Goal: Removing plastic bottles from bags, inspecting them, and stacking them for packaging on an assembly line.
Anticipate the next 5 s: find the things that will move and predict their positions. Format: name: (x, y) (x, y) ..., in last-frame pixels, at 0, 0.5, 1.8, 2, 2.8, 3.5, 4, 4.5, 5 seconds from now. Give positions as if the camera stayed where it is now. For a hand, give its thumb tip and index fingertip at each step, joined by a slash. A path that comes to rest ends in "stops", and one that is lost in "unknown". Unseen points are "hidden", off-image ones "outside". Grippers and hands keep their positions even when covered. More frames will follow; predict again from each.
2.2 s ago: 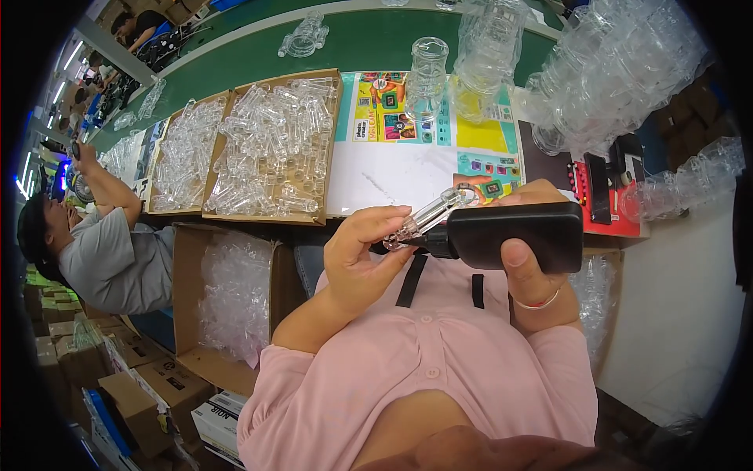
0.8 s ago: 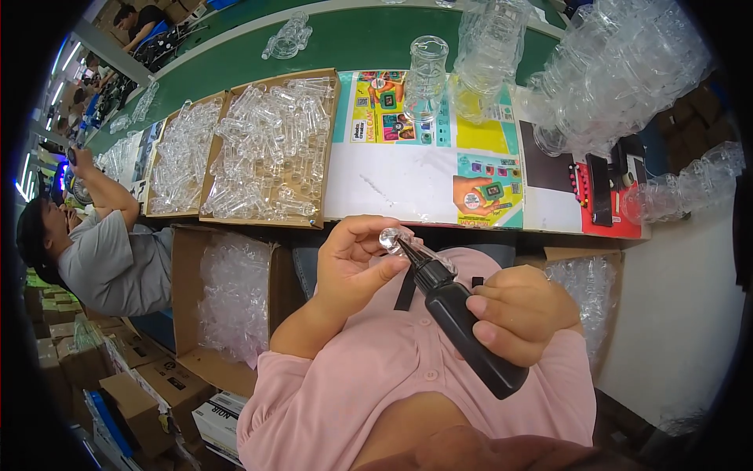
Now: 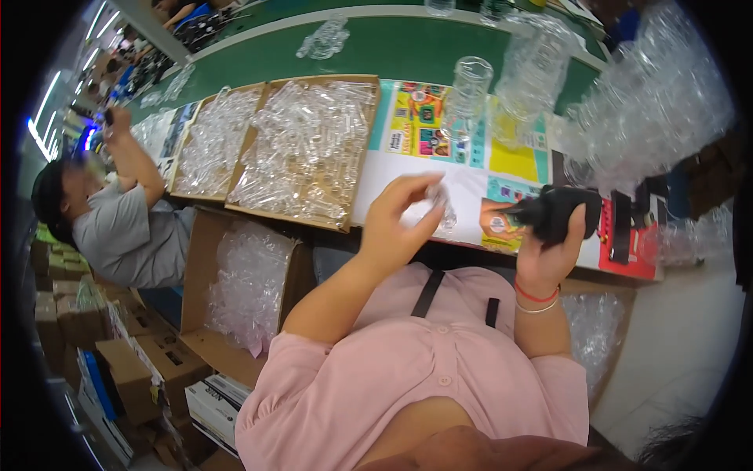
black glue bottle: (559, 214) (542, 209) (554, 224) (557, 224) (541, 293) (538, 290) (521, 311) (503, 333) (521, 334)
small clear plastic handle: (439, 203) (418, 135) (422, 148) stops
small clear plastic handle: hidden hidden (320, 129) (409, 196) (461, 238) (465, 239) (454, 234) (451, 246) (437, 273)
left hand: (440, 208)/(437, 177) (419, 150)/(411, 121) (333, 132)/(330, 116) (399, 209)/(399, 188) (439, 263)/(445, 228) (437, 266)/(450, 234) (430, 261)/(446, 234) (428, 266)/(432, 234) (435, 294)/(426, 255)
right hand: (585, 206)/(568, 198) (564, 200)/(554, 200) (574, 215)/(557, 210) (581, 215)/(562, 204) (532, 308)/(560, 256) (528, 295)/(548, 253) (497, 319)/(522, 285) (483, 345)/(516, 323) (501, 365)/(538, 327)

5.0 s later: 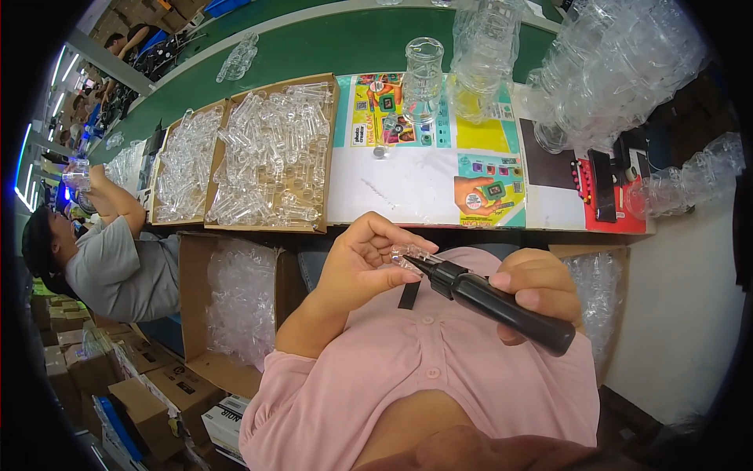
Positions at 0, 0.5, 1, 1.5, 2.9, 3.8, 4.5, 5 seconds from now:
black glue bottle: (500, 306) (477, 329) (463, 326) (548, 207) (550, 166) stops
small clear plastic handle: (414, 257) (432, 257) (415, 227) (422, 221) (489, 211) (485, 218) hidden hidden
clear ribbed plastic bottle: (422, 78) (422, 78) (422, 78) (422, 78) (422, 78) (420, 177) (416, 224) (369, 225)
left hand: (415, 278)/(400, 241) (411, 271)/(394, 236) (396, 253)/(389, 236) (413, 243)/(398, 220) (486, 202)/(484, 198) (402, 229)/(400, 162) (413, 295)/(407, 209) (445, 326)/(463, 300)
right hand: (491, 342)/(520, 298) (484, 332)/(494, 334) (472, 324)/(481, 340) (589, 202)/(584, 157) (504, 228)/(517, 191) (495, 222)/(494, 179) (485, 255)/(479, 194) (482, 272)/(445, 234)

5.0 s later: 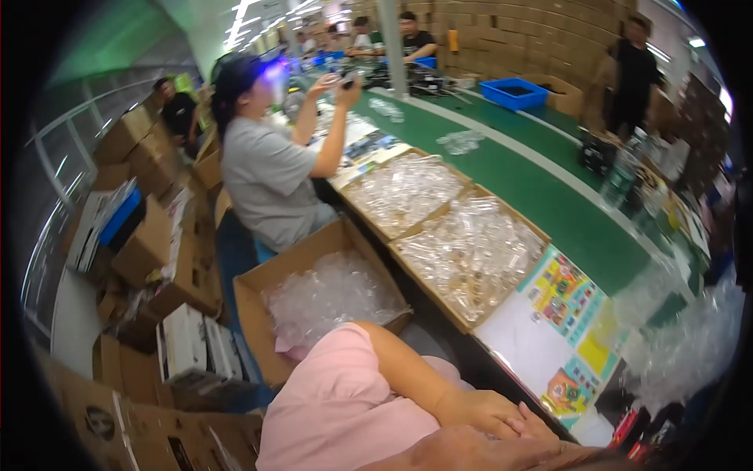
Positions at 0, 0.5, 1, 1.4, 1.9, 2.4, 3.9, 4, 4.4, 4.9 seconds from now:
small clear plastic handle: (543, 308) (543, 308) (543, 308) (542, 305) (540, 347) (545, 356) hidden hidden hidden hidden
small clear plastic handle: hidden hidden hidden hidden (468, 331) (480, 340) hidden hidden hidden hidden
clear ribbed plastic bottle: (519, 354) (495, 336) (476, 337) (474, 329) (502, 315) (517, 326) (512, 394) (511, 394) (510, 396) hidden
left hand: (486, 447)/(517, 437) (488, 384)/(498, 334) (462, 352)/(480, 333) (464, 353)/(468, 324) (490, 349)/(492, 295) (505, 361)/(510, 306) (485, 407)/(515, 359) (483, 409)/(514, 362) (488, 416)/(526, 389) (496, 422)/(531, 411)
right hand: (558, 419)/(557, 388) (498, 376)/(537, 349) (519, 346)/(508, 345) (536, 301)/(551, 308) (564, 330)/(537, 318) (562, 347)/(546, 331) (539, 385)/(551, 368) (539, 390)/(548, 373) (541, 394)/(546, 382) (550, 390)/(556, 366)

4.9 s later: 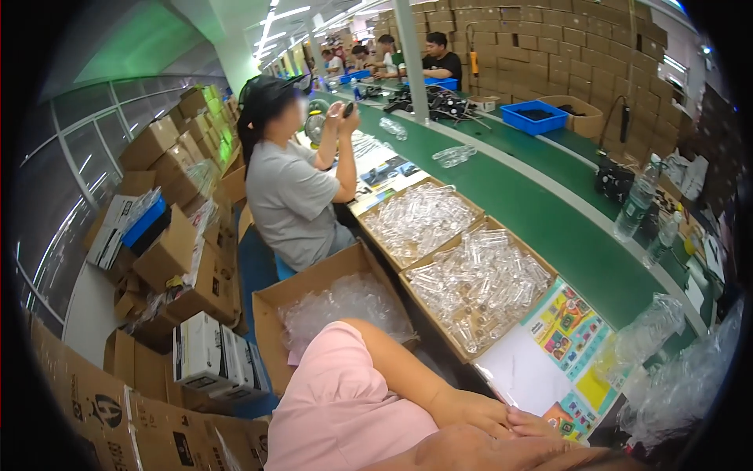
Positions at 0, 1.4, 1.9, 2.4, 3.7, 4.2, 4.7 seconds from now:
clear ribbed plastic bottle: hidden (565, 222) (544, 208) stops
empty clear plastic bag: hidden hidden hidden hidden outside outside (523, 456)
left hand: (477, 449)/(512, 443) (579, 244)/(582, 226) (525, 463)/(540, 467) outside outside outside (555, 448)/(571, 451)
right hand: (535, 425)/(545, 402) outside outside outside unknown

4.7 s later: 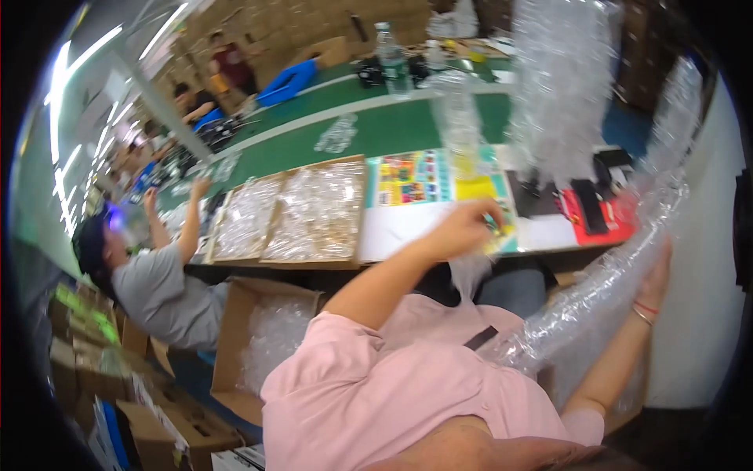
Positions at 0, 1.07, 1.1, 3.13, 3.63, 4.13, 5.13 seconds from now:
stack of clear plastic bottles: (582, 300) (407, 163) (403, 162) (374, 122) (366, 132) stops
short stack of bagged clear bottles: hidden (351, 30) (343, 30) outside (482, 159) (457, 136) (457, 136)
empty clear plastic bag: (469, 268) hidden hidden (383, 221) (251, 258) (276, 305) hidden
clear bottle in plastic bag: hidden hidden hidden (362, 88) (358, 96) (358, 96) (360, 40)
left hand: (483, 237)/(499, 225) (424, 322)/(458, 292) (422, 318)/(453, 289) (401, 183)/(384, 145) (224, 254)/(219, 249) (258, 276)/(243, 269) (357, 142)/(319, 112)
right hand: (666, 242)/(656, 227) (401, 91)/(393, 84) (392, 86)/(383, 80) outside (472, 181)/(483, 158) (429, 117)/(439, 68) outside

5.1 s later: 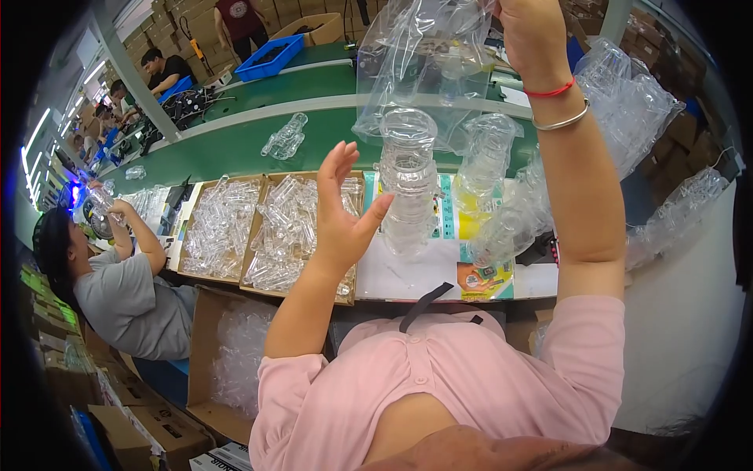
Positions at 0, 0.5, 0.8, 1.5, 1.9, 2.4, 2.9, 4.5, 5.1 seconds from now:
stack of clear plastic bottles: (407, 188) (407, 188) (407, 188) (397, 208) (388, 196) (401, 204) (408, 207) (406, 218) (403, 216)
clear bottle in plastic bag: (424, 59) (410, 70) (412, 59) (389, 142) (415, 84) (503, 108) (501, 116) stops
clear bottle in plastic bag: hidden hidden hidden hidden hidden (398, 186) (406, 182) (531, 66) (532, 64)
left hand: (392, 196)/(346, 145) (407, 168)/(371, 108) (381, 165)/(366, 138) (374, 218)/(371, 196) (411, 231)/(378, 187) (417, 240)/(379, 189) (412, 206)/(385, 157) (420, 240)/(398, 200) (419, 238)/(401, 208)
right hand: outside outside/(439, 6) outside (391, 175)/(418, 89) (423, 100)/(445, 45) (511, 94)/(519, 73) (518, 131)/(543, 92) outside outside

